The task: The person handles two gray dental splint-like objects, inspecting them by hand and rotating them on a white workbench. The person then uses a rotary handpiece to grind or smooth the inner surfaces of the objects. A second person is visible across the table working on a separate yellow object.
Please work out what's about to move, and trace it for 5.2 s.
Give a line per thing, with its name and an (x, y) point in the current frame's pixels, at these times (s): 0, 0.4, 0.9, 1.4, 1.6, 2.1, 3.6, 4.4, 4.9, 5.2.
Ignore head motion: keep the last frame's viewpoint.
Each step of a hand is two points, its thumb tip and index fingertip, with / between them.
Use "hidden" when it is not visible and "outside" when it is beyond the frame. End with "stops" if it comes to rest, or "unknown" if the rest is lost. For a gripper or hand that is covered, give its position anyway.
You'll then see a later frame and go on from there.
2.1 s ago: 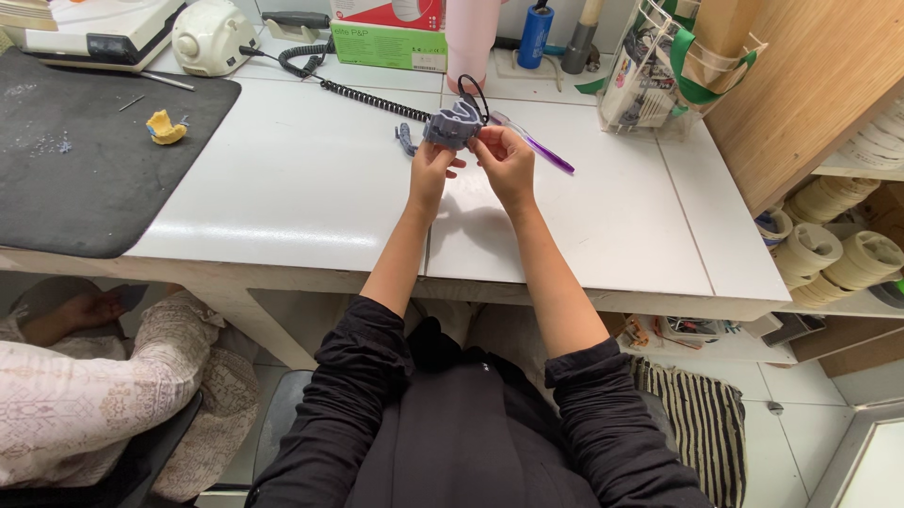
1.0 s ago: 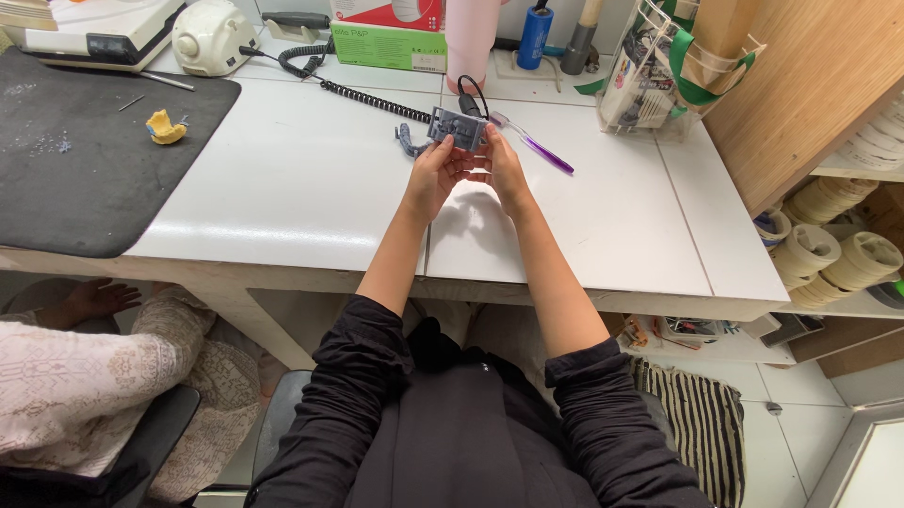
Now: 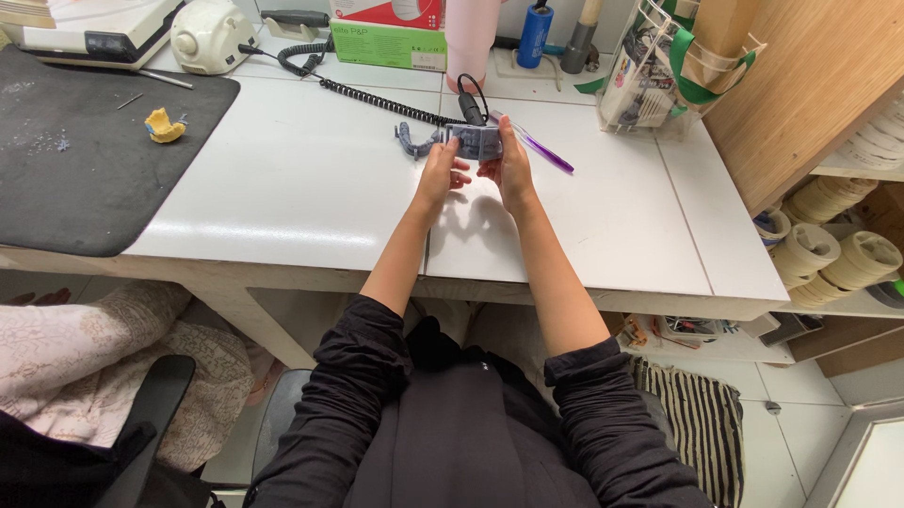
gray upper dental arch model: (475, 134) (465, 142) (465, 140) (467, 152) (466, 156) (464, 144) (485, 167) (473, 146) (473, 137) (472, 137)
gray lower dental arch model: (473, 151) (465, 161) (465, 166) (467, 169) (465, 172) (465, 152) (503, 164) (485, 164) (473, 156) (472, 154)
left hand: (451, 138)/(458, 154) (432, 137)/(450, 145) (431, 133)/(449, 146) (441, 131)/(450, 144) (447, 139)/(449, 141) (455, 139)/(436, 126) (504, 186)/(487, 169) (479, 153)/(457, 132) (438, 134)/(458, 144) (441, 134)/(459, 146)
right hand: (508, 119)/(486, 141) (499, 126)/(475, 145) (498, 126)/(477, 147) (495, 128)/(479, 143) (487, 127)/(475, 145) (479, 131)/(487, 120) (530, 117)/(511, 146) (505, 119)/(495, 118) (511, 121)/(487, 144) (509, 120)/(483, 145)

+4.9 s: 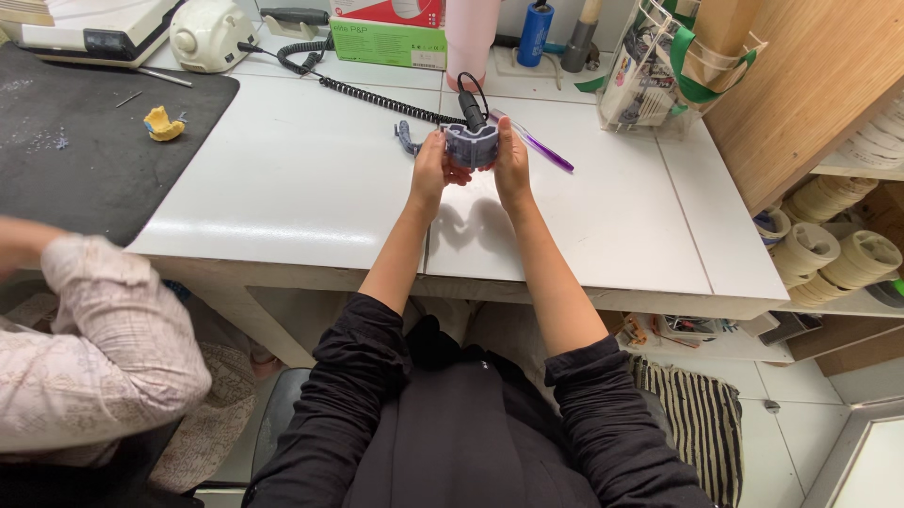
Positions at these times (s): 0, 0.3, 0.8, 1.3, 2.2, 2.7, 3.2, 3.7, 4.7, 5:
left hand: (436, 134)/(457, 143) (440, 134)/(458, 145) (435, 132)/(454, 151) (446, 133)/(452, 152) (440, 134)/(445, 155) stops

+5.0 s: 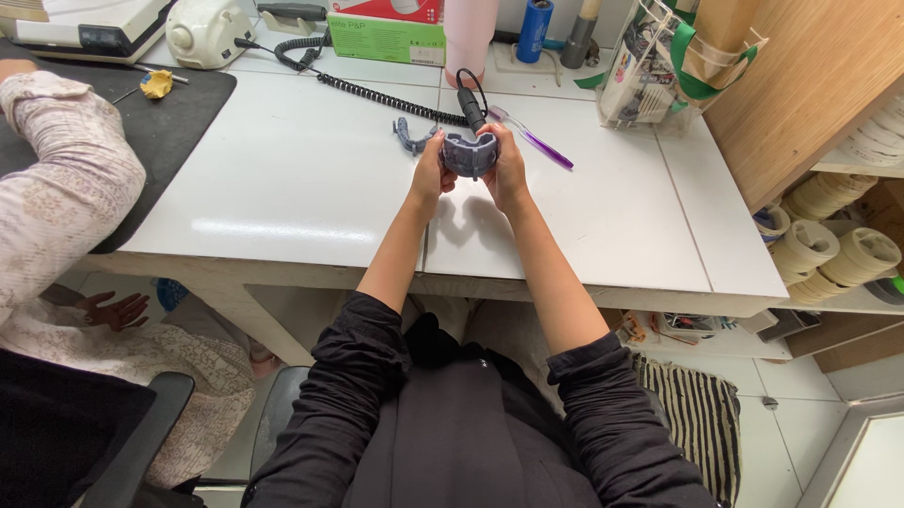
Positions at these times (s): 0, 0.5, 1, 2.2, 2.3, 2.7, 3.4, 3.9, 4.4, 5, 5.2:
left hand: (440, 132)/(448, 156) (441, 134)/(450, 156) (438, 131)/(449, 158) (442, 134)/(449, 156) (442, 132)/(447, 157) (443, 134)/(449, 157) (439, 126)/(450, 160) (442, 132)/(450, 156) (440, 127)/(435, 120) (444, 142)/(431, 123) (439, 151)/(435, 127)
right hand: (499, 126)/(483, 136) (499, 122)/(483, 137) (501, 117)/(483, 133) (496, 125)/(481, 133) (496, 123)/(480, 133) (493, 127)/(478, 132) (499, 121)/(477, 136) (495, 123)/(479, 131) (479, 132)/(481, 118) (477, 150)/(480, 118) (477, 154)/(478, 122)

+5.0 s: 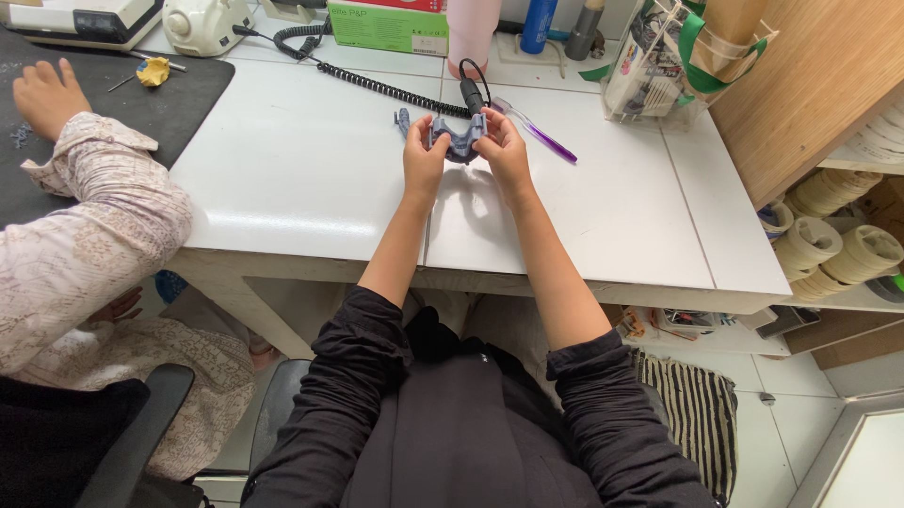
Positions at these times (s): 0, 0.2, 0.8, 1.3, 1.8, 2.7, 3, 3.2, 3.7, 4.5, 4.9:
left hand: (445, 134)/(432, 115) (439, 144)/(435, 119) (429, 147)/(437, 132) (444, 152)/(442, 144) (444, 156)/(441, 139) (450, 138)/(447, 127) (432, 131)/(441, 130) (434, 137)/(439, 131) (434, 141)/(439, 132) (431, 143)/(441, 135) (433, 145)/(440, 141)
right hand: (478, 143)/(482, 110) (478, 147)/(480, 115) (486, 148)/(482, 137) (481, 147)/(480, 145) (471, 151)/(478, 142) (471, 137)/(482, 131) (475, 136)/(481, 124) (473, 136)/(477, 129) (474, 136)/(477, 128) (472, 142)/(475, 137) (474, 146)/(474, 139)

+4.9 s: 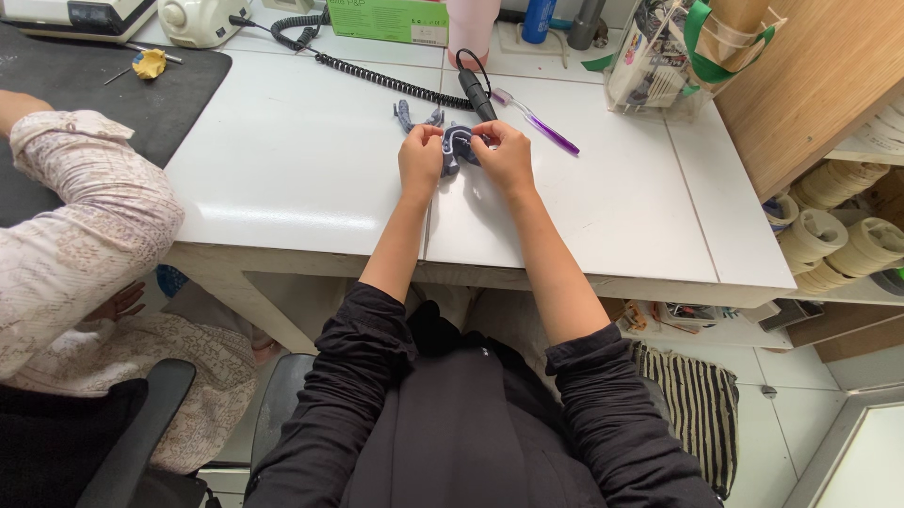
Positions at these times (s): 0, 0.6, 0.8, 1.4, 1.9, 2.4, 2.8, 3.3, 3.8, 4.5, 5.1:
gray upper dental arch model: (458, 134) (460, 137) (460, 137) (460, 137) (459, 136) (457, 138) (455, 138) (458, 137) (456, 140) (458, 124) (481, 142)
gray lower dental arch model: (462, 151) (460, 155) (460, 155) (460, 154) (459, 152) (457, 155) (457, 154) (459, 152) (461, 155) (461, 132) (484, 155)
left hand: (433, 138)/(440, 134) (430, 137)/(445, 135) (432, 136)/(445, 136) (441, 138)/(443, 134) (437, 140)/(440, 132) (432, 138)/(444, 132) (432, 138)/(443, 131) (440, 142)/(441, 132) (452, 147)/(440, 145) (459, 131)/(442, 109) (497, 166)/(482, 118)
right hand: (474, 139)/(475, 131) (476, 138)/(476, 131) (477, 139)/(476, 132) (476, 140)/(475, 133) (475, 141)/(474, 135) (475, 141)/(474, 136) (474, 143)/(473, 136) (475, 142)/(474, 137) (472, 146)/(479, 128) (470, 132)/(489, 110) (515, 106)/(495, 127)

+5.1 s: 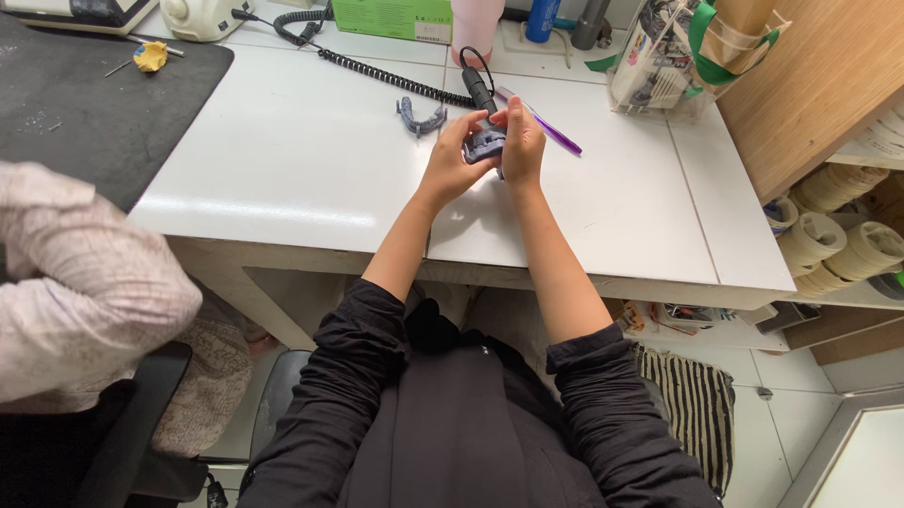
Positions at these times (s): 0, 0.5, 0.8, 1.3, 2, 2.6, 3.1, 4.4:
gray upper dental arch model: (483, 138) (486, 143) (472, 117) (464, 106) (461, 105) (453, 103) (456, 105) (450, 113)
gray lower dental arch model: (486, 151) (490, 156) (481, 131) (476, 116) (475, 105) (473, 103) (471, 105) (465, 113)
left hand: (499, 162)/(485, 114) (501, 167)/(496, 129) (481, 141)/(469, 104) (470, 139)/(461, 108) (455, 121)/(456, 114) (451, 117)/(450, 110) (456, 122)/(452, 113) (464, 120)/(446, 108)
right hand: (518, 102)/(497, 123) (521, 104)/(501, 128) (532, 97)/(511, 95) (466, 124)/(478, 96) (481, 114)/(487, 93) (473, 119)/(478, 99) (470, 123)/(477, 102) (473, 120)/(473, 105)

